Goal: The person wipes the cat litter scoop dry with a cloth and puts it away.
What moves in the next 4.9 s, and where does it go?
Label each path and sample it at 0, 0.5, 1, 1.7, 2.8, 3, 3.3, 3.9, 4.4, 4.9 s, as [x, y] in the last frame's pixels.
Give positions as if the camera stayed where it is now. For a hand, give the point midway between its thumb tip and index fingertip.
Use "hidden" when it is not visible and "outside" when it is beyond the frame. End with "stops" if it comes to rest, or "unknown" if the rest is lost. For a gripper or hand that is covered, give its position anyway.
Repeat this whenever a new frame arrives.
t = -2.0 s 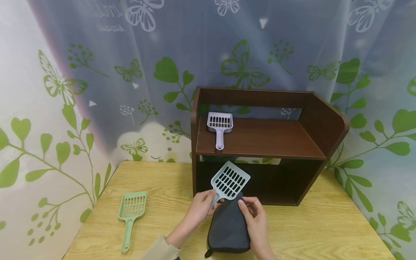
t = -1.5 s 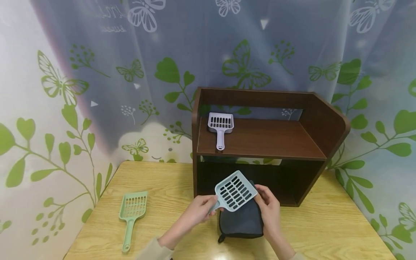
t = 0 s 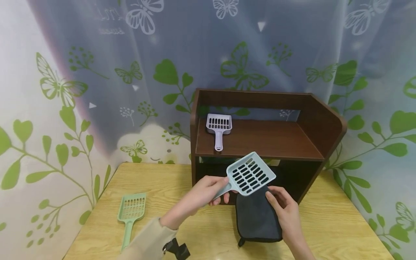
light blue litter scoop: [248, 176] [254, 151] [253, 133] [252, 128] [255, 131] stops
dark gray cloth: [258, 216] [257, 216] [256, 217] [257, 219] [256, 220] [255, 220] [253, 220] [251, 219] stops
left hand: [230, 182] [238, 158] [247, 141] [249, 133] [251, 132] [245, 131] [220, 134] [153, 151] [120, 188] [120, 213]
right hand: [263, 186] [261, 189] [261, 189] [262, 191] [262, 192] [261, 192] [258, 191] [256, 190] stops

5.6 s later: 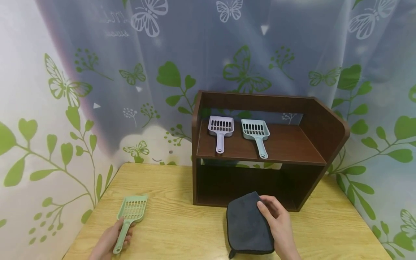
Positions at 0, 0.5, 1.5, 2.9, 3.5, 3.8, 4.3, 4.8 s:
green litter scoop: [130, 216] [145, 213] [193, 212] [221, 206] [225, 204] [222, 203] stops
dark gray cloth: [249, 224] [249, 223] [254, 218] [247, 188] [273, 208] [252, 190] [243, 189] [250, 190]
left hand: [133, 218] [144, 218] [186, 213] [219, 203] [219, 206] [220, 204] [217, 203] [215, 204]
right hand: [255, 195] [255, 194] [258, 191] [221, 195] [237, 185] [225, 192] [226, 206] [241, 199]

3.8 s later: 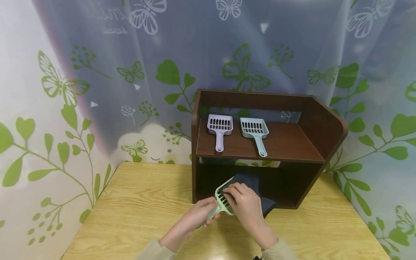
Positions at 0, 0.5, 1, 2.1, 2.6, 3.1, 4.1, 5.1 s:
green litter scoop: [223, 201] [220, 201] [223, 201] [226, 190] [233, 194] [233, 203] [236, 212] [224, 190]
dark gray cloth: [252, 188] [243, 187] [249, 188] [247, 210] [242, 220] [243, 218] [230, 232] [239, 214]
left hand: [219, 202] [217, 201] [215, 203] [216, 194] [224, 196] [221, 204] [219, 209] [214, 195]
right hand: [224, 190] [226, 205] [241, 197] [252, 179] [251, 183] [247, 177] [235, 186] [252, 183]

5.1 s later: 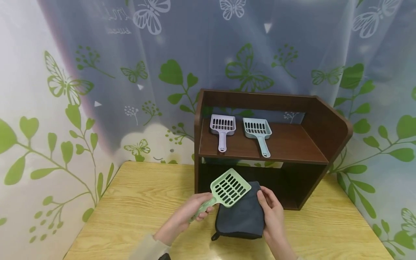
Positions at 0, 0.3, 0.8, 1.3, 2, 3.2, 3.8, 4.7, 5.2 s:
green litter scoop: [226, 191] [228, 190] [229, 184] [231, 188] [233, 194] [230, 191] [250, 188] [293, 157] [297, 139]
dark gray cloth: [242, 214] [237, 217] [225, 228] [233, 222] [242, 218] [249, 221] [262, 224] [268, 225] [271, 227]
left hand: [216, 195] [219, 195] [222, 190] [223, 193] [222, 196] [219, 193] [236, 191] [276, 163] [289, 147]
right hand: [255, 184] [252, 187] [238, 198] [248, 192] [253, 182] [258, 189] [274, 193] [280, 196] [283, 198]

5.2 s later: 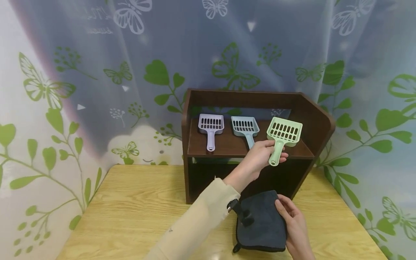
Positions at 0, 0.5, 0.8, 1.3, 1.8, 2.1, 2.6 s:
green litter scoop: [283, 136] [279, 132] [278, 130] stops
left hand: [277, 144] [281, 140] [283, 139] [285, 134] [279, 129] [278, 125] [265, 130]
right hand: [272, 193] [276, 194] [276, 195] [277, 195] [279, 196] [280, 194] [276, 194]

